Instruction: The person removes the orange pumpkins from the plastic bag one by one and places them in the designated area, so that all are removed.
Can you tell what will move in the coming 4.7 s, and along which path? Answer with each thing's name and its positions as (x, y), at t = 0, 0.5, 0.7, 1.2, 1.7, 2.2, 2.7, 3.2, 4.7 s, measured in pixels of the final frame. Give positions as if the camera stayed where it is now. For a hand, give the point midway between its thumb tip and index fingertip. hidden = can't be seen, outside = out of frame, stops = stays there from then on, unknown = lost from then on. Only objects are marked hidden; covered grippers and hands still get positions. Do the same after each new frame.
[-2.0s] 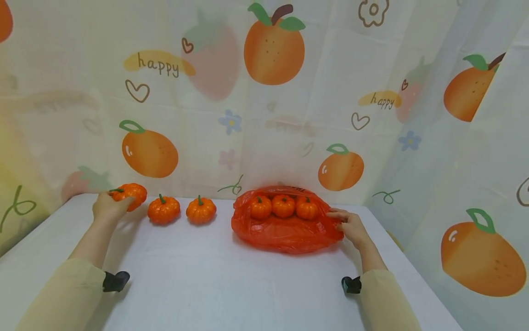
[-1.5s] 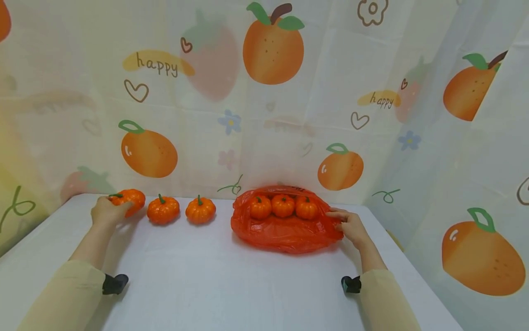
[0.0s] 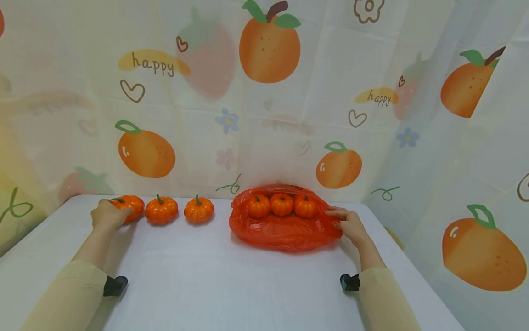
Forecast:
left hand: (114, 208) (114, 207) (115, 205) (125, 195) (146, 182) (188, 176) (231, 185) (259, 196) (256, 200)

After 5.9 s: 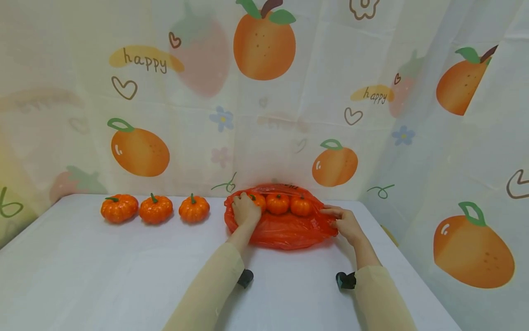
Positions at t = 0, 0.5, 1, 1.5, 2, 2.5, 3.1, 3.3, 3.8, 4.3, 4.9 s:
small orange pumpkin: (256, 203) (256, 204) (257, 207) (255, 207) (256, 206) (255, 201) (239, 194) (233, 194) (214, 198) (200, 205) (189, 221)
left hand: (247, 201) (246, 203) (247, 204) (248, 203) (249, 203) (247, 198) (230, 191) (224, 191) (207, 195) (195, 200) (182, 217)

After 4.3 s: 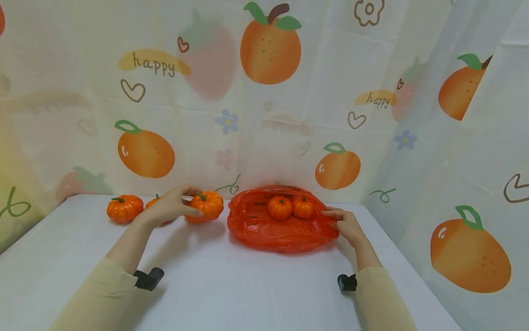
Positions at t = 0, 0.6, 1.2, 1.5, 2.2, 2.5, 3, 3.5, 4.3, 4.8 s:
small orange pumpkin: (206, 206) (195, 222) (193, 232) (192, 234) stops
left hand: (200, 202) (187, 218) (184, 226) (184, 229) (182, 231) (182, 231) (182, 226) (183, 218) (210, 188) (246, 194)

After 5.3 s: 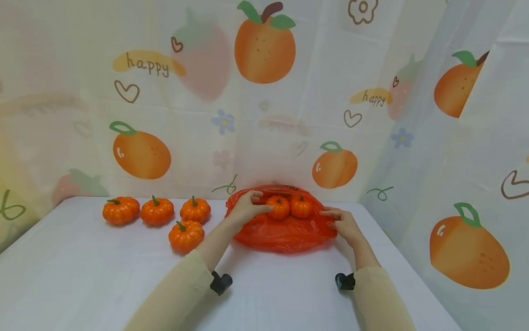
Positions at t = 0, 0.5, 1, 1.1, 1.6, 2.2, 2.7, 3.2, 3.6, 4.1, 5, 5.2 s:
left hand: (263, 200) (266, 200) (267, 199) (267, 199) (269, 199) (268, 200) (268, 200) (270, 199) (271, 201) (272, 202) (279, 198) (280, 198)

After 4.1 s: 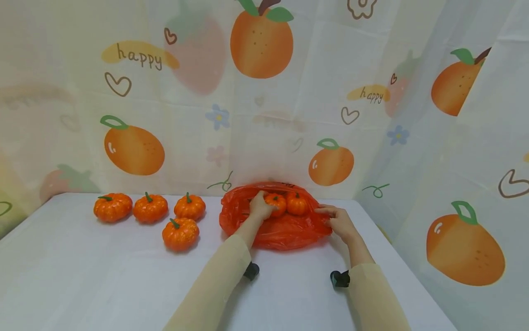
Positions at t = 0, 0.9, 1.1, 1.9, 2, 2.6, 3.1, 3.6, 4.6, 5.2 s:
small orange pumpkin: (275, 205) (281, 201) (283, 201) (269, 190) (265, 188) (242, 186) (219, 187) (198, 189) (149, 202) (134, 215)
left hand: (268, 200) (275, 196) (276, 196) (261, 185) (257, 183) (234, 181) (211, 182) (190, 184) (140, 194) (125, 210)

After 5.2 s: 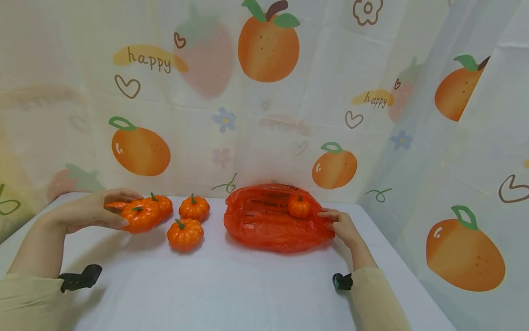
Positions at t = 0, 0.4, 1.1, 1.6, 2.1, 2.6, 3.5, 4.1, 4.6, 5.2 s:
small orange pumpkin: (141, 215) (140, 227) (142, 236) stops
left hand: (132, 210) (131, 221) (134, 228) (133, 228) (131, 228) (129, 224) (159, 200) (219, 202) (254, 210) (276, 205)

